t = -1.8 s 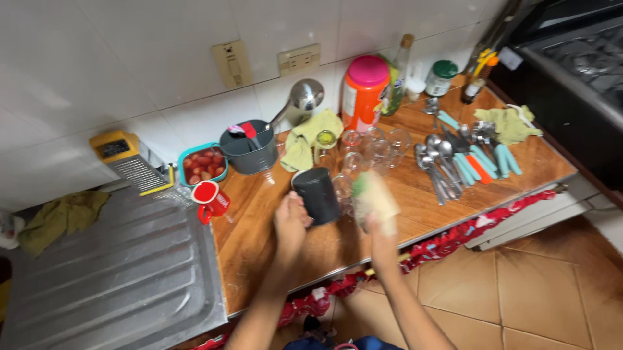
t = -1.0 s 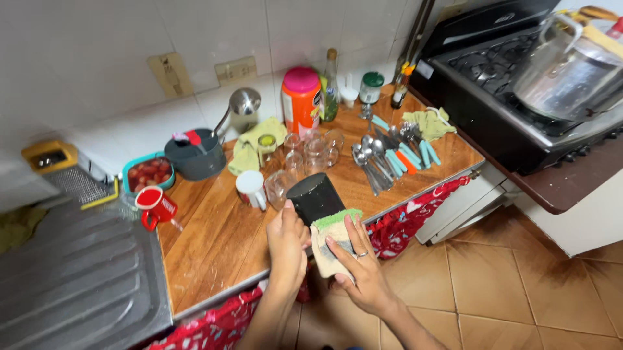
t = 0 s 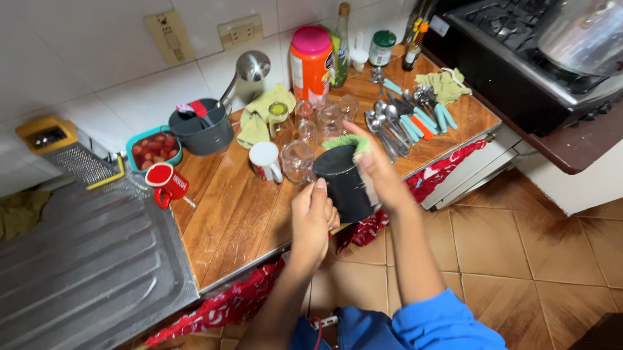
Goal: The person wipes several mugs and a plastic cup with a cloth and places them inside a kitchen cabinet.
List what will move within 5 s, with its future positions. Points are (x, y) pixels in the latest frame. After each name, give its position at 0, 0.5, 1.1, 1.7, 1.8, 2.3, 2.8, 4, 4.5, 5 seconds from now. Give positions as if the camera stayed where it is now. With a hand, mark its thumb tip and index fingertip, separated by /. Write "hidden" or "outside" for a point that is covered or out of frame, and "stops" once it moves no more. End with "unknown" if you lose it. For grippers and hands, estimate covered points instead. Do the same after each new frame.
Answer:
black mug: (345, 184) (308, 173) (322, 183) (300, 173) (298, 179) (296, 185) (294, 189) (313, 186) (293, 164) (297, 175)
cream and green cloth: (356, 156) (327, 174) (316, 153) (314, 185) (325, 182) (320, 187) (320, 189) (324, 223) (314, 190) (320, 222)
left hand: (321, 181)/(326, 202) (279, 166)/(277, 191) (279, 175)/(274, 202) (287, 182)/(284, 205) (282, 185)/(280, 210) (281, 194)/(276, 215) (284, 193)/(276, 216) (278, 168)/(271, 193) (264, 173)/(265, 194) (254, 169)/(258, 194)
right hand: (361, 155)/(349, 117) (318, 193)/(305, 157) (345, 148)/(316, 131) (316, 226)/(291, 188) (333, 215)/(308, 181) (333, 216)/(305, 184) (331, 222)/(304, 192) (341, 161)/(314, 156) (296, 209)/(308, 179) (304, 200)/(305, 169)

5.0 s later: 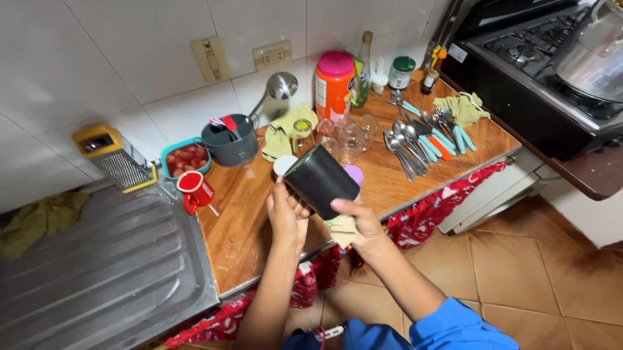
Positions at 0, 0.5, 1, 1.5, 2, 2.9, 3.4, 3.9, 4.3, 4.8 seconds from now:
black mug: (321, 182) (329, 171) (333, 174) (315, 175) (321, 179) (323, 181) (340, 205) (338, 193) (314, 196) (317, 201)
cream and green cloth: (342, 228) (327, 215) (353, 217) (365, 204) (349, 174) (338, 177) (361, 187) (362, 191) (365, 176) (347, 180)
left hand: (281, 174)/(283, 198) (288, 167)/(291, 193) (290, 175)/(298, 157) (286, 173)/(288, 188) (316, 184)/(307, 210) (305, 170)/(306, 188) (308, 174)/(307, 199) (314, 180)/(315, 181) (314, 186)/(294, 172) (329, 207)/(300, 171)
right hand: (327, 206)/(328, 177) (317, 193)/(322, 175) (348, 185)/(346, 176) (376, 195)/(381, 176) (343, 181)/(346, 136) (319, 209)/(326, 153) (357, 174)/(336, 171) (348, 176)/(359, 163) (375, 169)/(370, 140) (361, 162)/(343, 168)

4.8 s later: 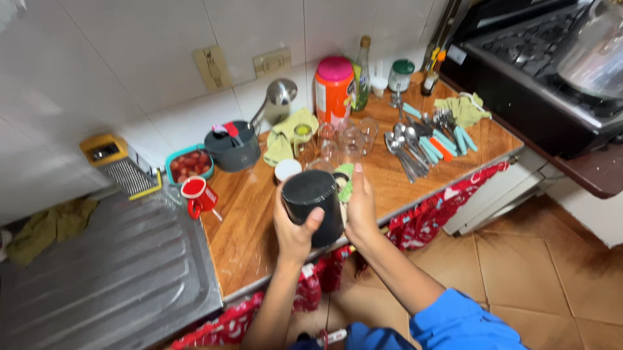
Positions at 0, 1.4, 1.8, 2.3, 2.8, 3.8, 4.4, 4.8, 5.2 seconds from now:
black mug: (313, 205) outside outside outside outside outside hidden hidden hidden
cream and green cloth: (345, 185) (365, 60) outside outside outside outside (325, 7) (339, 166) (374, 182)
left hand: (325, 211)/(298, 177) (325, 0)/outside outside outside outside outside (302, 14)/(303, 12) (272, 156)/(270, 157) (304, 191)/(295, 193)
right hand: (358, 167)/(340, 173) (351, 41)/outside outside outside outside outside outside (339, 151)/(345, 151) (389, 180)/(390, 179)

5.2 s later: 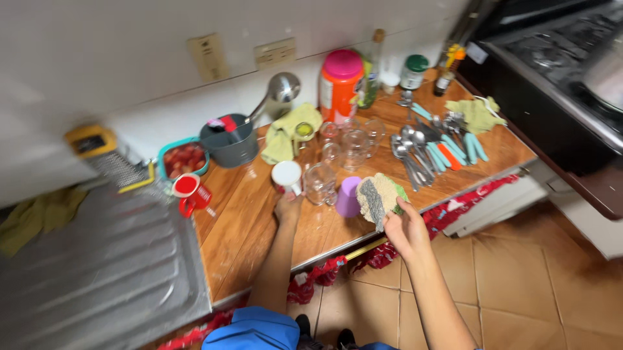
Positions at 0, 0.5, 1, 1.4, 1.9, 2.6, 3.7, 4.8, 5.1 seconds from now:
cream and green cloth: (381, 199) (392, 195) (426, 191) (431, 191) (442, 161) (415, 198) (390, 196) (376, 185) (397, 178)
white mug with colourful cartoon print: (287, 178) (289, 174) (392, 209) (403, 204) (412, 185) (393, 173) (374, 185) (362, 184) (392, 217)
left hand: (305, 193)/(296, 193) (274, 183)/(281, 181) (368, 198)/(370, 223) (368, 173)/(375, 187) (393, 189)/(395, 211) (358, 171)/(367, 194) (344, 166)/(349, 184) (336, 181)/(344, 203) (350, 193)/(342, 223)
right hand: (397, 198)/(399, 199) (412, 190)/(406, 182) (442, 183)/(427, 147) (443, 209)/(426, 168) (467, 176)/(463, 132) (395, 232)/(403, 205) (380, 203)/(408, 158) (355, 199)/(385, 153) (401, 165)/(361, 143)

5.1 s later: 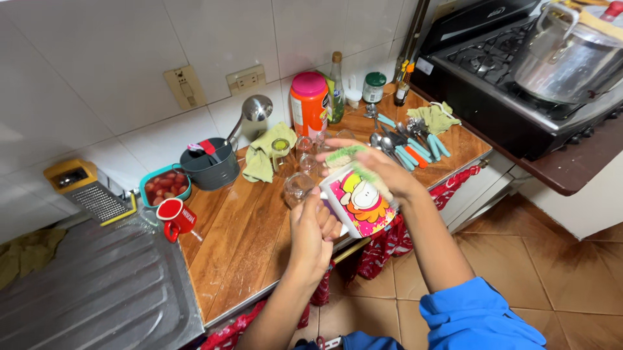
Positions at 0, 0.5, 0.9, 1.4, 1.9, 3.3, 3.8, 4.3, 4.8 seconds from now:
cream and green cloth: (356, 165) (372, 197) (359, 183) (376, 167) (361, 183) (367, 160) (364, 172) (348, 179) (366, 177)
white mug with colourful cartoon print: (358, 201) (337, 180) (334, 182) (345, 188) (314, 162) (322, 193) (330, 201) (312, 190) (313, 187)
left hand: (318, 186)/(315, 213) (291, 177)/(303, 189) (312, 197)/(322, 217) (292, 180)/(299, 191) (273, 171)/(286, 187) (321, 181)/(308, 156) (344, 219)/(323, 181) (334, 201)/(303, 175) (336, 206)/(289, 166)
right hand: (356, 151)/(323, 140) (383, 173)/(354, 161) (355, 177)/(347, 134) (394, 153)/(345, 130) (373, 187)/(363, 187) (366, 161)/(361, 142) (360, 174)/(331, 160) (370, 177)/(351, 172) (377, 150)/(348, 149)

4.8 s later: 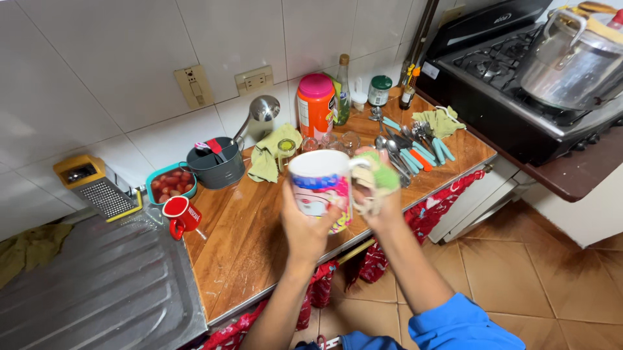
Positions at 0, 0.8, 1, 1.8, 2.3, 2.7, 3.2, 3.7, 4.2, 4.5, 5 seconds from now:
cream and green cloth: (374, 180) (359, 175) (366, 174) (344, 215) (342, 184) (331, 181) (343, 188) (335, 180) (337, 179) (319, 216) (324, 199)
white mug with colourful cartoon print: (321, 189) (315, 187) (322, 190) (313, 191) (326, 185) (337, 210) (321, 197) (322, 203) (315, 209) (296, 203) (306, 212)
left hand: (344, 207)/(298, 167) (341, 200)/(292, 166) (342, 211)/(294, 168) (325, 205)/(300, 178) (355, 212)/(313, 156) (368, 223)/(321, 171) (346, 216)/(299, 171) (344, 225)/(298, 178) (327, 209)/(296, 185) (292, 198)/(291, 203) (279, 196)/(297, 188)
right hand: (384, 154)/(356, 152) (360, 161)/(355, 153) (366, 162)/(357, 155) (342, 247)/(341, 203) (347, 208)/(338, 189) (336, 202)/(322, 191) (345, 197)/(332, 186) (344, 192)/(328, 179) (342, 196)/(330, 175) (323, 242)/(312, 220) (322, 205)/(316, 190)

